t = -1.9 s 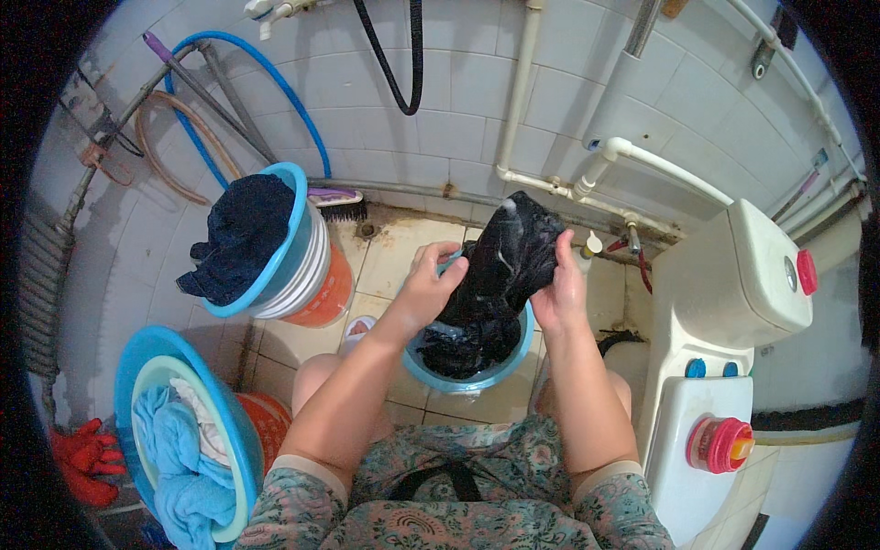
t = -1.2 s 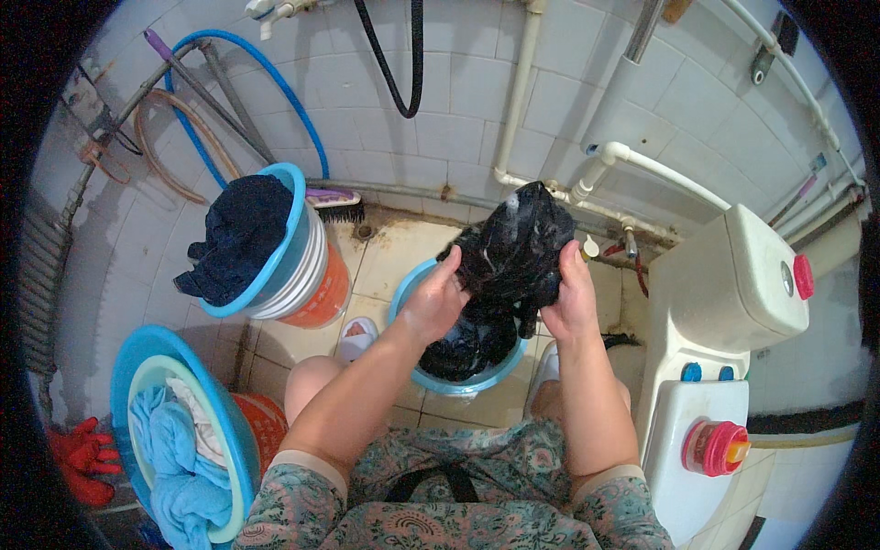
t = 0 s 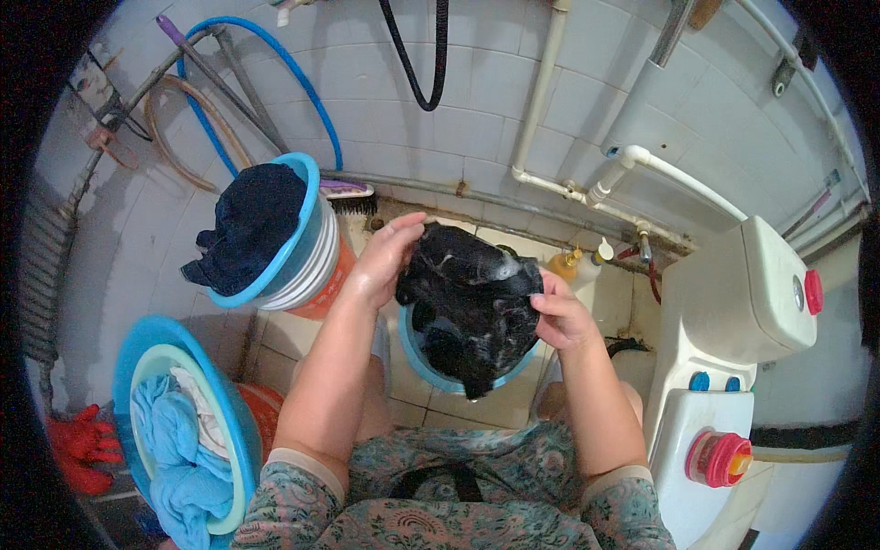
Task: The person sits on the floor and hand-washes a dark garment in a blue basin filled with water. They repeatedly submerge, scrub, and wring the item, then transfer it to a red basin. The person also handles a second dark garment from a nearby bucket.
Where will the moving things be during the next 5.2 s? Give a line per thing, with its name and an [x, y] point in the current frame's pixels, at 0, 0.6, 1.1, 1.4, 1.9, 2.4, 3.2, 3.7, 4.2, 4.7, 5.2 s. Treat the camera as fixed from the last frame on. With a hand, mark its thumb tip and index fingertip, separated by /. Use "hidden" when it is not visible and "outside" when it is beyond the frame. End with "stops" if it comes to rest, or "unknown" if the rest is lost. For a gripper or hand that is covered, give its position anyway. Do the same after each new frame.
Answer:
wet black underwear: [470, 296] [510, 285] [514, 273] [520, 264] [529, 258] [516, 266] [487, 295] [473, 283] [495, 292] [443, 276] [504, 265]
left hand: [419, 224]/[426, 218] [479, 287]/[491, 227] [464, 296]/[460, 265] [506, 301]/[495, 251] [478, 273]/[471, 231] [496, 285]/[492, 247] [471, 259]/[473, 253] [461, 235]/[479, 244] [470, 248]/[498, 261] [378, 198]/[429, 201] [445, 252]/[460, 254]
right hand: [534, 302]/[505, 270] [541, 298]/[529, 251] [549, 287]/[549, 250] [529, 279]/[530, 245] [525, 270]/[532, 255] [536, 280]/[529, 271] [520, 274]/[533, 243] [513, 264]/[498, 261] [502, 260]/[507, 274] [462, 349]/[461, 320] [587, 230]/[576, 239]

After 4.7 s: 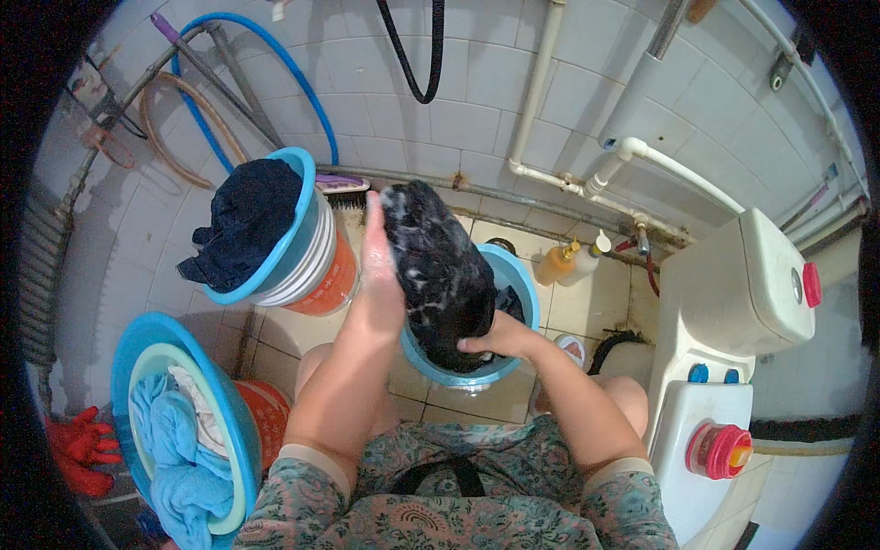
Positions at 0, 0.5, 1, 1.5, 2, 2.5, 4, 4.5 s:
wet black underwear: [440, 268] [501, 257] [492, 265] [458, 264] [482, 238] [496, 254] [477, 252] [512, 258]
left hand: [373, 190]/[425, 193] [441, 245]/[457, 247] [473, 237]/[524, 249] [474, 251]/[497, 240] [492, 260]/[489, 247] [460, 236]/[477, 238] [435, 230]/[465, 218] [456, 246]/[443, 226]
right hand: [459, 342]/[458, 313] [584, 222]/[573, 230] [442, 328]/[442, 289] [455, 289]/[452, 263] [527, 235]/[528, 234] [507, 258]/[506, 252] [551, 252]/[487, 235] [535, 245]/[521, 239]

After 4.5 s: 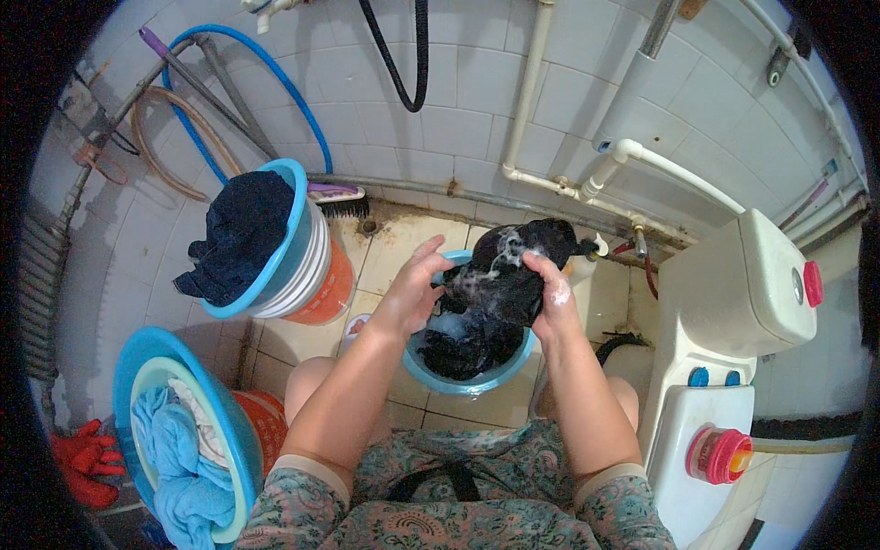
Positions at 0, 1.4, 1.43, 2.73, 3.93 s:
wet black underwear: [506, 268] [481, 259] [481, 259] [494, 298] [489, 296]
left hand: [449, 258]/[436, 236] [479, 261]/[467, 255] [478, 260]/[466, 254] [469, 261]/[485, 266] [471, 276]/[481, 271]
right hand: [528, 255]/[515, 249] [494, 268]/[490, 259] [496, 268]/[494, 258] [512, 262]/[505, 257] [503, 259]/[483, 263]

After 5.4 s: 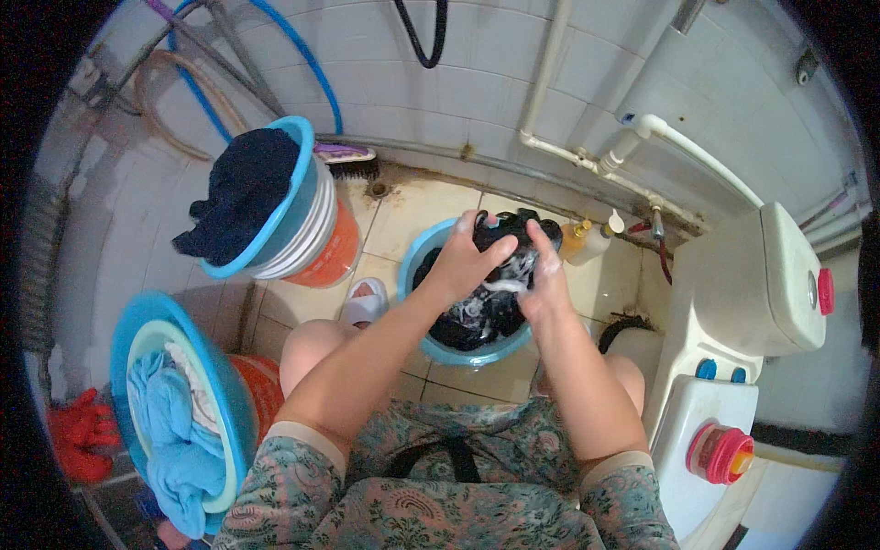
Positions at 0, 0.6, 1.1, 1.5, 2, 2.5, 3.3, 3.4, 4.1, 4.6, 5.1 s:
wet black underwear: [510, 254] [167, 269] [441, 257] [463, 258] [459, 286] [468, 265] [488, 249] [469, 250] [511, 240] [535, 244] [474, 241]
left hand: [499, 238]/[489, 226] [140, 297]/[155, 282] [416, 231]/[415, 234] [469, 299]/[466, 269] [459, 310]/[456, 293] [466, 272]/[462, 264] [479, 210]/[503, 220] [478, 219]/[495, 220] [492, 227]/[488, 245] [510, 278]/[522, 216] [466, 188]/[505, 212]
right hand: [531, 223]/[513, 227] [496, 239]/[488, 239] [542, 236]/[535, 230] [545, 246]/[538, 243] [542, 274]/[534, 272] [529, 262]/[523, 261] [465, 271]/[496, 224] [447, 284]/[475, 226] [529, 196]/[524, 199] [558, 198]/[542, 206] [457, 310]/[452, 279]

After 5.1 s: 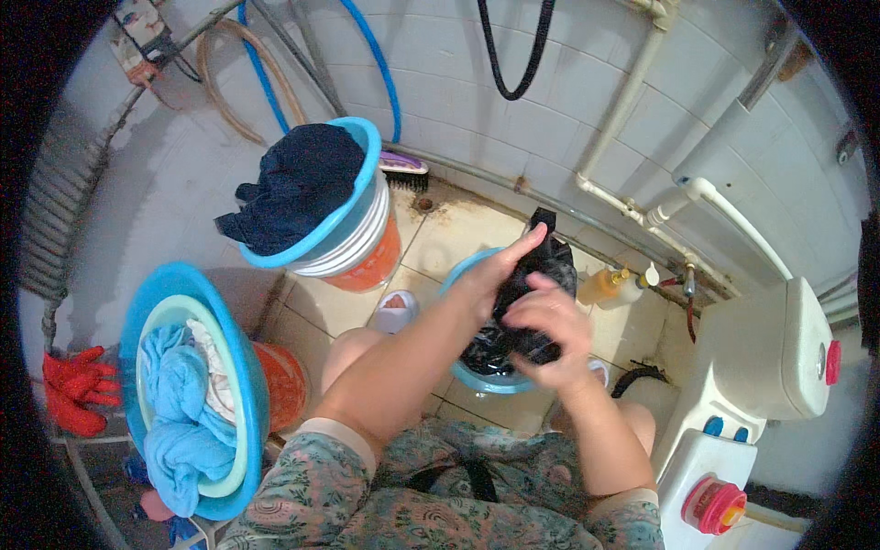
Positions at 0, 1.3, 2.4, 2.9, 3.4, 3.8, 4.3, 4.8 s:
wet black underwear: [536, 282] [562, 286] [537, 273] [563, 285] [554, 290] [546, 272] [528, 251] [537, 280]
left hand: [534, 228]/[565, 258] [564, 260]/[553, 258] [527, 228]/[518, 208] [523, 238]/[503, 198] [546, 254]/[538, 249] [536, 233]/[539, 233] [495, 189]/[512, 194] [474, 174]/[493, 189]
right hand: [512, 346]/[515, 317] [576, 271]/[572, 266] [584, 254]/[555, 250] [608, 274]/[607, 263] [584, 290]/[586, 261] [570, 277]/[578, 263] [588, 291]/[582, 278] [586, 273]/[574, 274]

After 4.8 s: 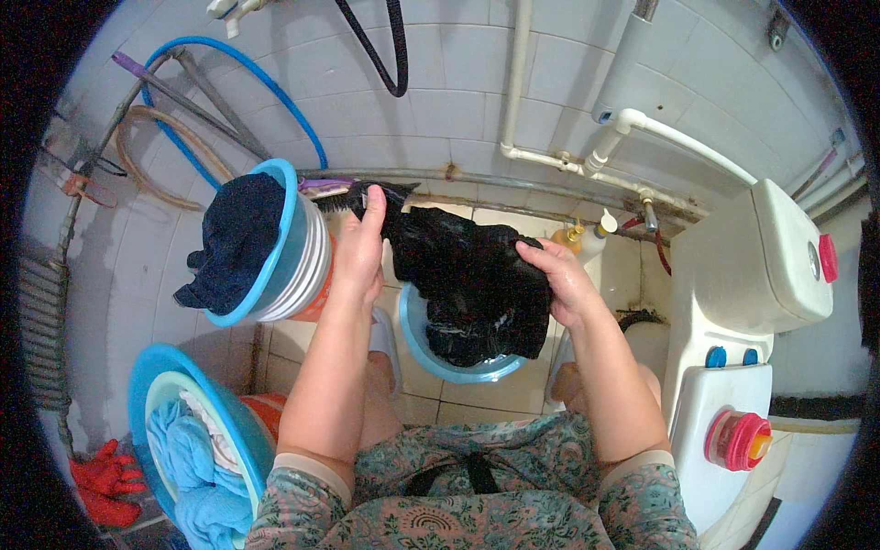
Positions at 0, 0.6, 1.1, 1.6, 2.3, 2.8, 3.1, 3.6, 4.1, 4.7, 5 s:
wet black underwear: [467, 265] [436, 261] [526, 336] [488, 261] [478, 300] [443, 275] [436, 261] [481, 272] [507, 293] [496, 289] [511, 280]
left hand: [371, 184]/[398, 191] [366, 199]/[402, 187] [516, 348]/[530, 317] [477, 290]/[491, 243] [474, 274]/[484, 257] [418, 224]/[430, 205] [391, 215]/[397, 197] [423, 262]/[421, 254] [505, 309]/[508, 262] [503, 264]/[510, 262] [495, 252]/[508, 263]
right hand: [518, 243]/[508, 247] [495, 275]/[486, 273] [473, 300]/[459, 303] [501, 282]/[490, 265] [495, 286]/[497, 272] [497, 292]/[495, 276] [521, 262]/[520, 259] [556, 238]/[551, 233] [510, 286]/[500, 280] [538, 238]/[526, 238] [547, 230]/[530, 229]

